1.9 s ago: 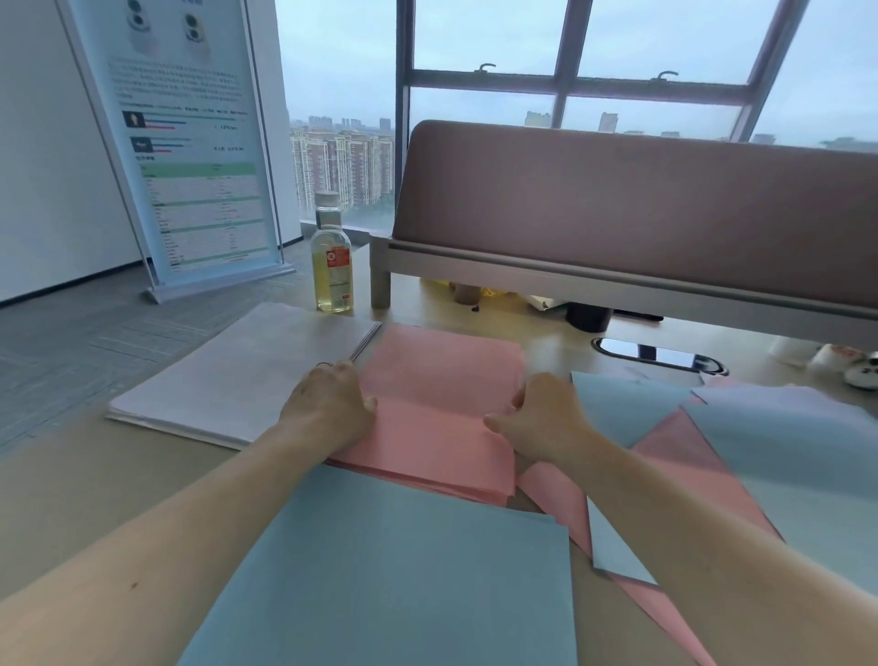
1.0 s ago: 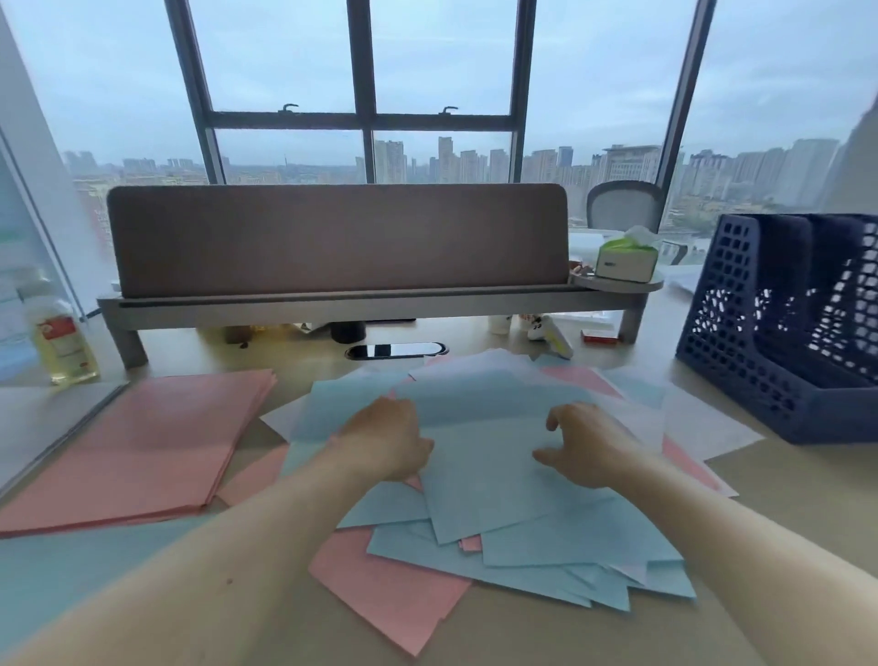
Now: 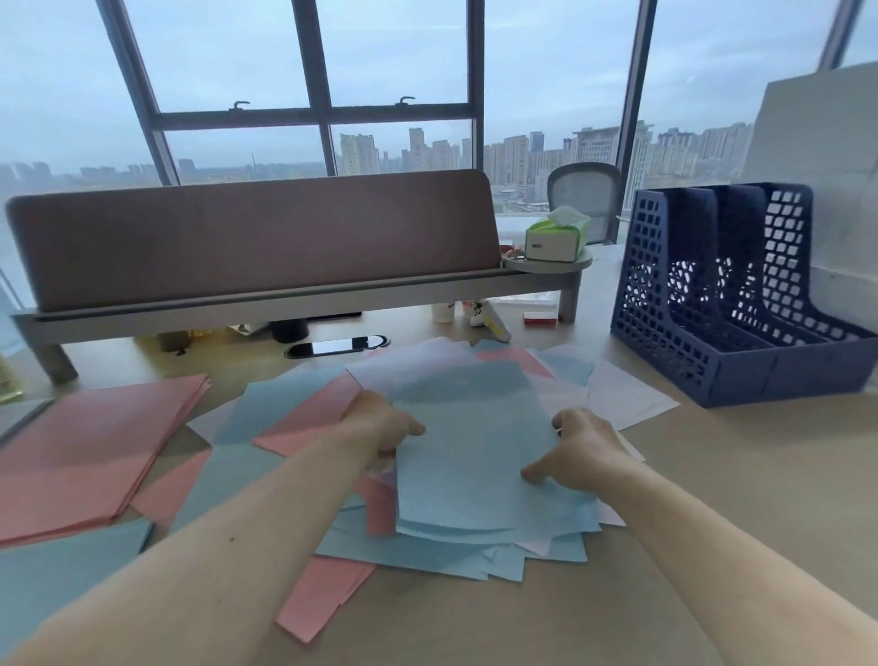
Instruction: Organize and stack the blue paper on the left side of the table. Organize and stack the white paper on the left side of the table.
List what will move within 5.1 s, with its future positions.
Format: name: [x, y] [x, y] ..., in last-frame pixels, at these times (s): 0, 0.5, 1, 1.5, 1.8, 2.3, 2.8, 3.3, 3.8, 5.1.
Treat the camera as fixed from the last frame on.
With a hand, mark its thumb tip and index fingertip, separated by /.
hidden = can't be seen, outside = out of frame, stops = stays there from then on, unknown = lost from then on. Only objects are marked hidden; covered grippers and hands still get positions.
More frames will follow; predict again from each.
blue paper sheets: [473, 446] [443, 418] [341, 408] [109, 470] [113, 491] [85, 593] [116, 590] [142, 624] stops
white paper sheets: hidden hidden [447, 445] [447, 445] [447, 445] [447, 445] [447, 445] [447, 445] [447, 445] [416, 336]
left hand: [426, 431]/[404, 428] [377, 392]/[387, 384] [226, 409]/[237, 391] outside outside outside outside [14, 564]/[35, 524] [398, 443]/[385, 422] [379, 371]/[359, 356]
right hand: [518, 480]/[548, 447] [488, 426]/[494, 409] [360, 409]/[371, 393] [96, 533]/[98, 505] [93, 531]/[86, 512] [43, 600]/[37, 592] [56, 612]/[109, 559] [150, 547]/[185, 501] [461, 447]/[475, 420] [475, 368]/[482, 348]

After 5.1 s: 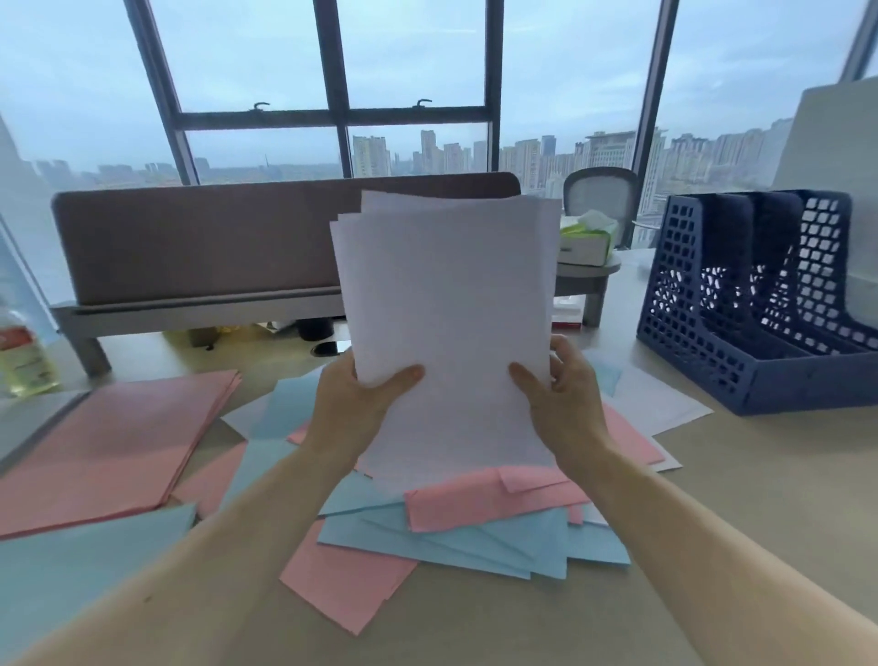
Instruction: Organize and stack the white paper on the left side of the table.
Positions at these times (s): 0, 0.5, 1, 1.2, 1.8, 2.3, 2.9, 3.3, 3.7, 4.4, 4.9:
white paper sheets: [450, 336] [446, 336] [317, 326] [179, 386] outside outside outside stops
white paper sheets: [431, 378] [431, 378] [431, 378] [431, 378] [431, 378] [431, 378] [431, 378] [431, 378] [461, 396] [363, 391] [94, 420]
left hand: [421, 370]/[400, 354] [408, 354]/[374, 335] [226, 393]/[232, 382] [38, 429]/[48, 425] outside outside [60, 416]/[62, 393] [339, 400]/[333, 380] [433, 406]/[422, 413] [284, 391]/[294, 394] [7, 412]/[9, 411]
right hand: [515, 370]/[523, 349] [490, 373]/[505, 347] [363, 374]/[358, 370] [197, 399]/[202, 408] outside outside [158, 422]/[193, 414] [438, 402]/[456, 393] [493, 419]/[502, 404] [411, 372]/[421, 381] [135, 387]/[166, 380]

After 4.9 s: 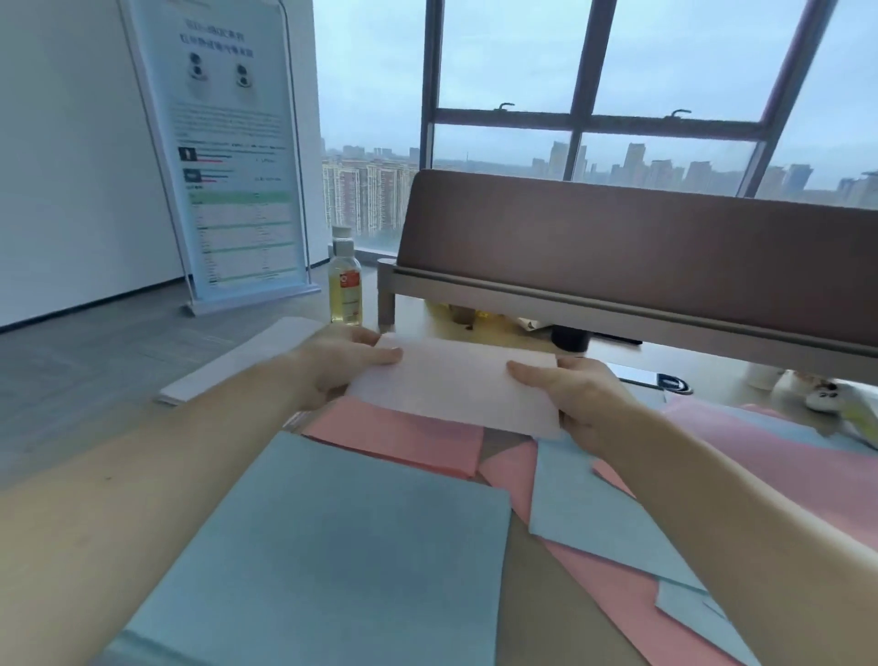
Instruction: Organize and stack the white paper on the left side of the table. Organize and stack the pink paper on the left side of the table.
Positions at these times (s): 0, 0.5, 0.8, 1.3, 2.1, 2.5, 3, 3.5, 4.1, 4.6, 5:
white paper sheets: [460, 384] [405, 415] [333, 371] [267, 371] [449, 376] stops
pink paper sheets: [782, 474] [782, 474] [782, 474] [782, 474] [782, 474] [782, 474] [782, 474] [817, 529] [825, 531] [821, 525] [853, 533]
left hand: [402, 355]/[398, 353] [350, 412]/[346, 395] [280, 361]/[281, 342] [236, 361]/[233, 335] [249, 354]/[237, 336] [440, 375]/[433, 351] [713, 491]/[675, 446] [713, 502]/[637, 467] [740, 512]/[655, 478] [735, 518]/[647, 471] [740, 486]/[741, 497]
right hand: [504, 368]/[516, 366] [445, 423]/[459, 429] [385, 389]/[388, 380] [321, 393]/[332, 384] [303, 373]/[330, 367] [545, 427]/[568, 415] outside outside [861, 591]/outside [853, 547]/outside outside

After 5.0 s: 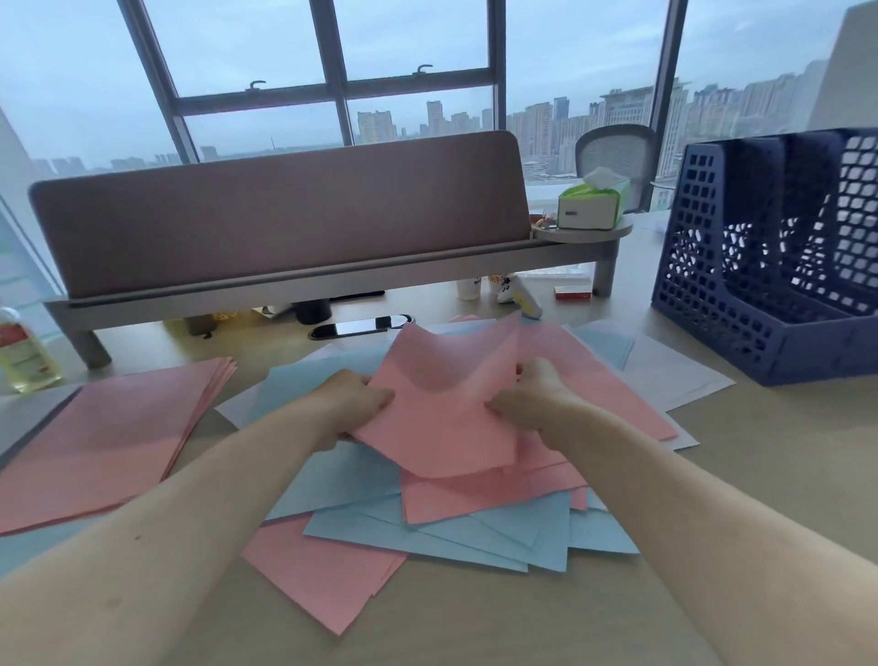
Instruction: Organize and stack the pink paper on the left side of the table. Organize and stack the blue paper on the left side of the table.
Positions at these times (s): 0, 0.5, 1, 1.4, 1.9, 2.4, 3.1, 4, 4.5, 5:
pink paper sheets: [446, 398] [552, 400] [554, 392] [499, 413] [488, 413] [397, 361] [327, 341] [124, 439] [138, 441] [105, 442]
left hand: [388, 395]/[392, 404] [494, 398]/[488, 395] [509, 390]/[508, 391] [450, 418]/[433, 415] [431, 417]/[432, 395] [339, 383]/[330, 358] [260, 412]/[266, 381] [14, 455]/outside [3, 461]/[35, 442] [252, 427]/[245, 408]
right hand: [488, 406]/[496, 394] [614, 403]/[612, 391] [600, 402]/[606, 378] [544, 418]/[566, 382] [527, 401]/[556, 367] [452, 393]/[443, 369] [393, 363]/[381, 346] [156, 417]/[173, 417] [156, 428]/[178, 425] [383, 410]/[403, 394]

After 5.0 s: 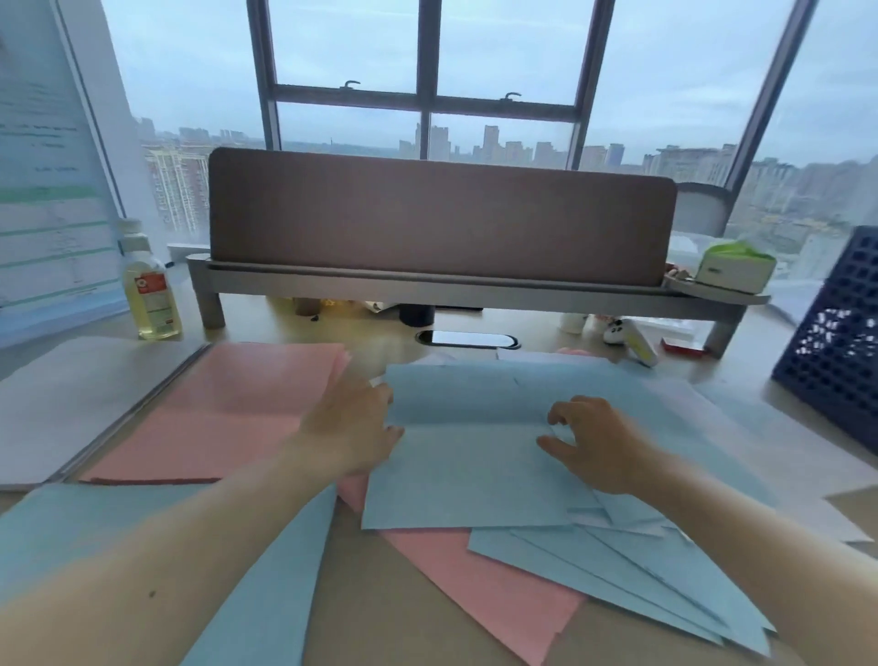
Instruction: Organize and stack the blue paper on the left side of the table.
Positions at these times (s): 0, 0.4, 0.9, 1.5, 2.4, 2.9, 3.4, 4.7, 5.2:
blue paper sheets: [473, 446] [524, 441] [580, 451] [566, 451] [553, 445] [579, 448] [584, 457] [584, 474] [574, 324]
left hand: [404, 426]/[390, 404] [449, 443]/[424, 397] [511, 429]/[487, 399] [502, 427]/[479, 409] [500, 439]/[478, 427] [499, 421]/[475, 406] [510, 434]/[487, 415] [521, 428]/[563, 405] [496, 338]/[505, 316]
right hand: [536, 435]/[548, 422] [614, 461]/[616, 438] [627, 470]/[625, 430] [595, 456]/[592, 412] [599, 410]/[616, 407] [631, 431]/[627, 430] [639, 434]/[662, 429] [616, 436]/[623, 408] [645, 334]/[643, 315]

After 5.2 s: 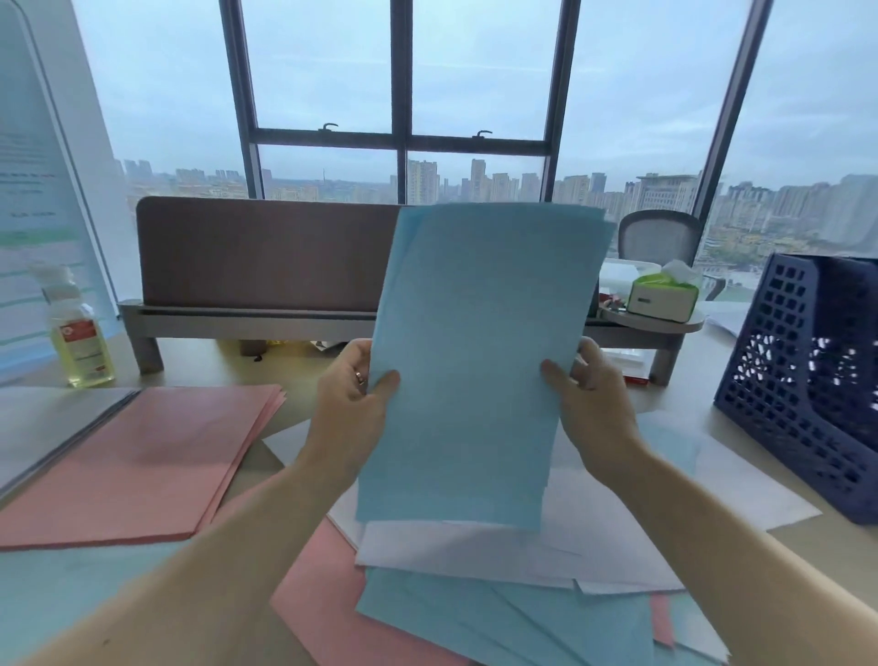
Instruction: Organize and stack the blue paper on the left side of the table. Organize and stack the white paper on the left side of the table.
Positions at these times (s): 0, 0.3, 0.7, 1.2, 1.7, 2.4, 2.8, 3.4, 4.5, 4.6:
blue paper sheets: [473, 364] [459, 371] [458, 359] [437, 393] [288, 433] outside outside outside [43, 623] [43, 623]
left hand: [393, 381]/[399, 359] [398, 371]/[389, 354] [389, 355]/[377, 340] [337, 381]/[314, 353] [141, 357]/[168, 373] outside outside outside [417, 504]/[396, 470] [414, 492]/[387, 457]
right hand: [547, 371]/[543, 352] [528, 371]/[526, 358] [526, 339]/[524, 341] [517, 389]/[507, 370] [415, 391]/[445, 358] [133, 606]/[144, 587] [139, 653]/[136, 654] outside/[192, 602] [516, 511]/[528, 488] [518, 517]/[527, 499]

